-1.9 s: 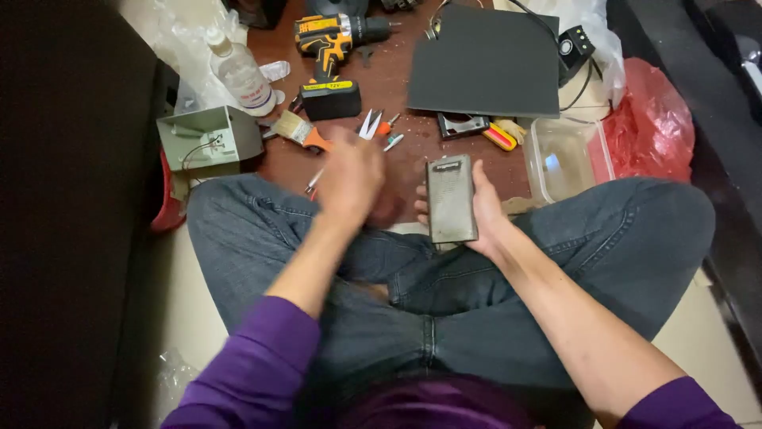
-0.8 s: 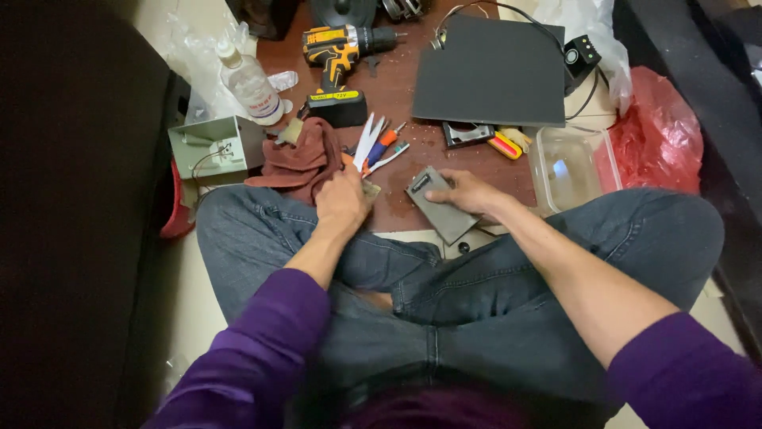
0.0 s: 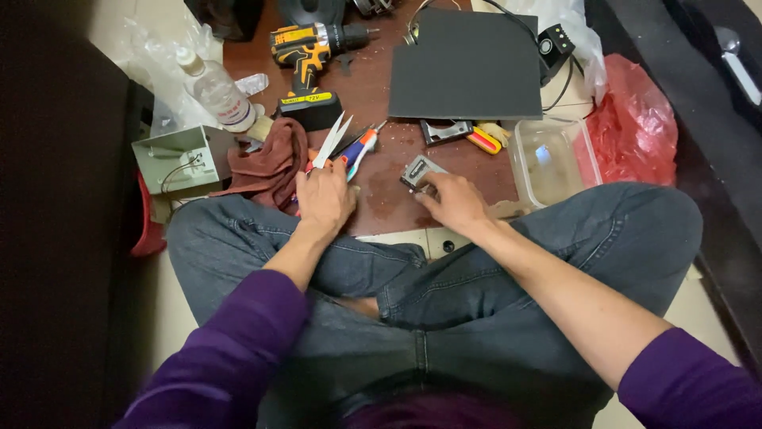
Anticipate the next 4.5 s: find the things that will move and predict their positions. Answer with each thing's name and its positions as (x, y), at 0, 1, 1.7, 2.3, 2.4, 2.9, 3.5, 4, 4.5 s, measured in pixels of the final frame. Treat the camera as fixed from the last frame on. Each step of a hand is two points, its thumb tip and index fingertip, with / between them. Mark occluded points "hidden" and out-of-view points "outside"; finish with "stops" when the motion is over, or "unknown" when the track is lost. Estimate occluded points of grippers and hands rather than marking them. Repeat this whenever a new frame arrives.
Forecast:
grey phone: (431, 181) (431, 181) (431, 181) (431, 181) (431, 181) (431, 181) (431, 181) (438, 179) (457, 143)
reddish-brown cloth: (269, 164) (269, 164) (269, 164) (269, 164) (269, 164) (269, 164) (280, 110) (374, 176) (407, 208)
white and teal toothbrush: (357, 161) (538, 164) (543, 158) (538, 157) (541, 147) (546, 143) (572, 105) (431, 164) (466, 118)
left hand: (350, 185)/(342, 171) (378, 194)/(374, 184) (378, 198)/(376, 191) (378, 203)/(377, 197) (378, 203)/(376, 197) (360, 190)/(359, 180) (306, 146)/(267, 123) (398, 210)/(391, 172) (453, 219)/(464, 186)
right hand: (423, 195)/(421, 188) (554, 169)/(561, 171) (543, 182)/(545, 189) (543, 186)/(542, 194) (542, 179)/(544, 175) (547, 155)/(559, 158) (568, 132)/(568, 139) (447, 206)/(465, 179) (455, 183)/(485, 157)

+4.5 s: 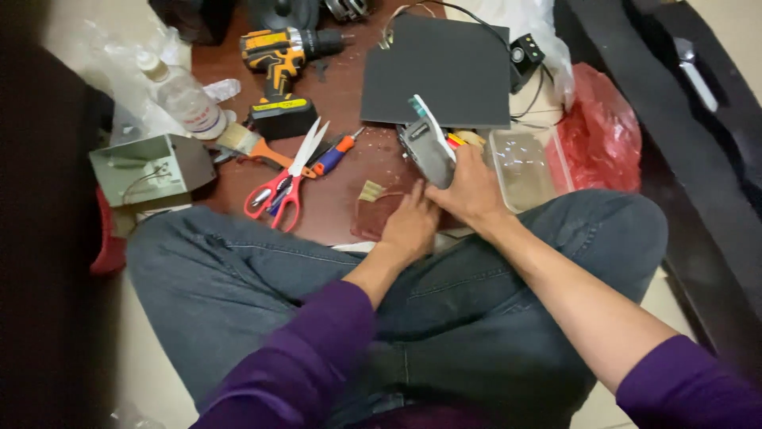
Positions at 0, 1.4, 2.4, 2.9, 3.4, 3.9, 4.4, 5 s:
grey phone: (427, 153) (426, 150) (415, 162) (415, 159) (412, 159) (398, 170) (408, 158) (384, 197)
reddish-brown cloth: (381, 217) (385, 219) (385, 219) (385, 219) (385, 219) (385, 219) (368, 217) (362, 248)
white and teal toothbrush: (435, 129) (434, 126) (422, 136) (425, 135) (421, 135) (404, 145) (420, 132) (382, 174)
small sandpaper square: (371, 191) hidden (316, 196) (320, 200) (315, 190) (303, 185) (303, 185) (327, 185)
left hand: (428, 226)/(437, 193) (337, 214)/(330, 189) (310, 206)/(308, 194) (303, 206)/(302, 193) (301, 193)/(298, 187) (396, 236)/(364, 199) (325, 228)/(331, 211) (322, 193)/(319, 182)
right hand: (429, 191)/(456, 164) (427, 184)/(449, 160) (418, 194)/(440, 173) (418, 192)/(441, 172) (417, 194)/(439, 174) (409, 200)/(429, 179) (417, 193)/(439, 169) (403, 223)/(410, 195)

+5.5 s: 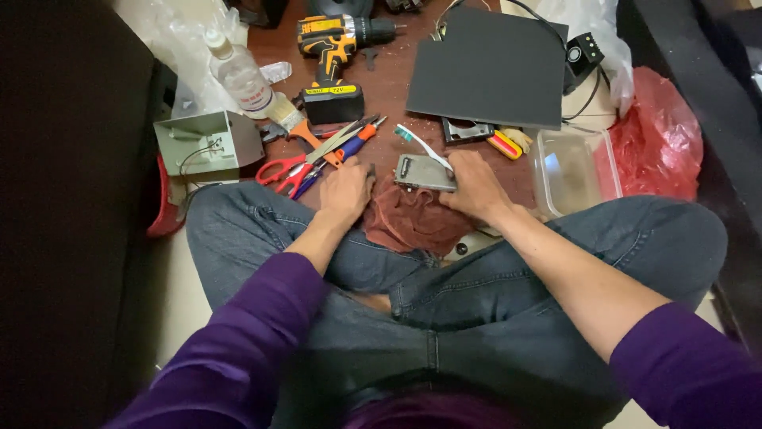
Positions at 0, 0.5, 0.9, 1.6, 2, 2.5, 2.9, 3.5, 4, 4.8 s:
grey phone: (427, 174) (424, 175) (418, 161) (469, 165) (457, 167) (446, 177) (427, 200) (435, 195) stops
reddish-brown cloth: (412, 219) (412, 219) (412, 219) (412, 219) (416, 212) (293, 116) (285, 141) stops
white and teal toothbrush: (429, 149) (423, 150) (408, 136) (476, 120) (462, 132) (445, 145) (413, 178) (434, 162) stops
small sandpaper square: (370, 174) (386, 188) (389, 207) (408, 208) (392, 214) (250, 121) (375, 188) (404, 190) (408, 195) (416, 190)
left hand: (371, 182)/(368, 173) (371, 176)/(373, 176) (384, 189)/(373, 185) (408, 196)/(408, 183) (395, 205)/(395, 194) (224, 112)/(218, 113) (366, 174)/(360, 169) (409, 198)/(401, 185) (411, 199)/(405, 192) (409, 184)/(401, 179)
right hand: (444, 200)/(453, 175) (433, 196)/(447, 181) (424, 185)/(436, 163) (457, 172)/(483, 164) (452, 187)/(477, 173) (443, 199)/(465, 180) (427, 220)/(440, 197) (435, 205)/(458, 190) (437, 204)/(454, 187) (437, 201)/(452, 184)

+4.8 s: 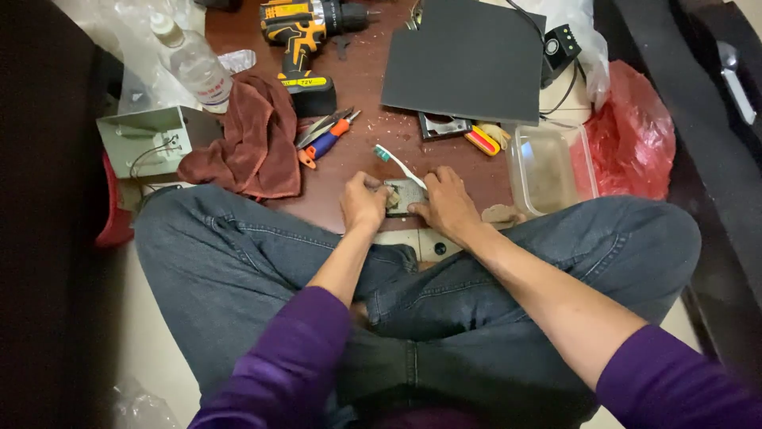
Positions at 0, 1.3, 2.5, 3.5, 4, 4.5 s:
white and teal toothbrush: (404, 168) (403, 189) (415, 176) (379, 242) (386, 234) (384, 226)
small sandpaper square: (392, 198) (393, 210) (339, 164) (330, 168) stops
left hand: (385, 190)/(377, 185) (391, 222)/(389, 212) (355, 180)/(344, 159) (385, 247)/(383, 213) (389, 249)/(384, 218) (381, 235)/(377, 206)
right hand: (414, 208)/(429, 190) (416, 215)/(430, 198) (415, 207)/(438, 191) (412, 216)/(417, 177) stops

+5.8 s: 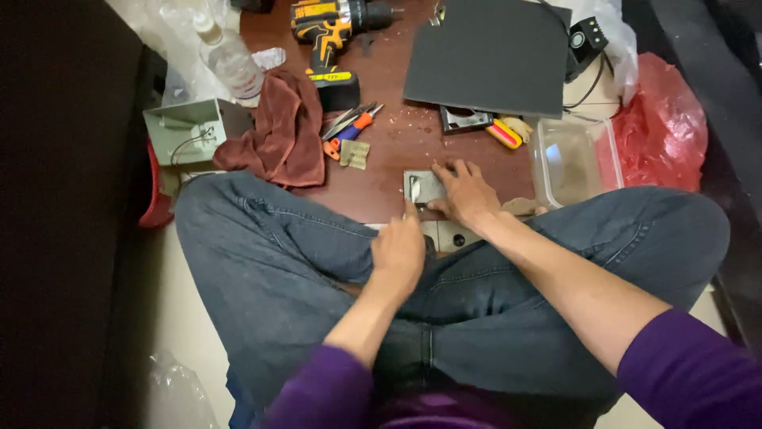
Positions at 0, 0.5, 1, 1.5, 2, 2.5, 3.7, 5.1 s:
grey phone: (429, 188) (427, 189) (435, 180) (428, 195) (413, 194) (426, 188) (402, 183) (401, 182)
white and teal toothbrush: (412, 203) (412, 216) (371, 171) (393, 158) stops
small sandpaper square: (354, 154) (354, 154) (354, 154) (367, 160) (394, 166) (423, 172) (430, 193) hidden
left hand: (407, 229)/(406, 205) (409, 241)/(410, 218) (361, 180)/(357, 178) (354, 165)/(351, 159) (358, 160)/(352, 162) (422, 191)/(424, 185) (425, 198)/(426, 202) (423, 197)/(424, 195)
right hand: (433, 205)/(438, 168) (430, 205)/(437, 168) (433, 175)/(439, 184) (450, 201)/(433, 158) (441, 207)/(443, 159) (434, 208)/(434, 167) stops

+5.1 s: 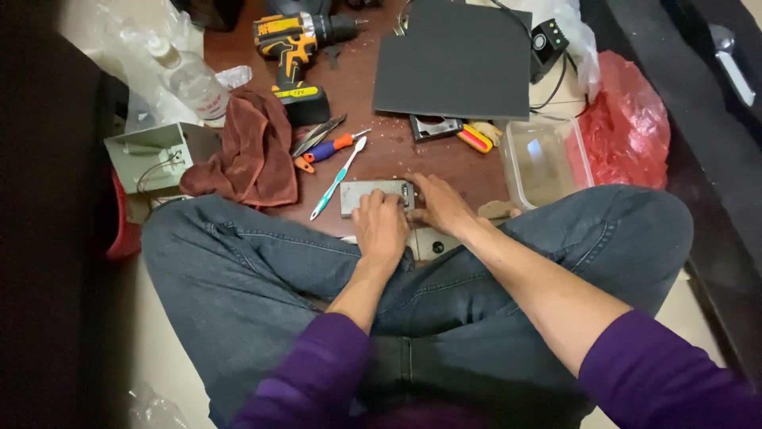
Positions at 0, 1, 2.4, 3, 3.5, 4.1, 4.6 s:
grey phone: (377, 194) (390, 203) stops

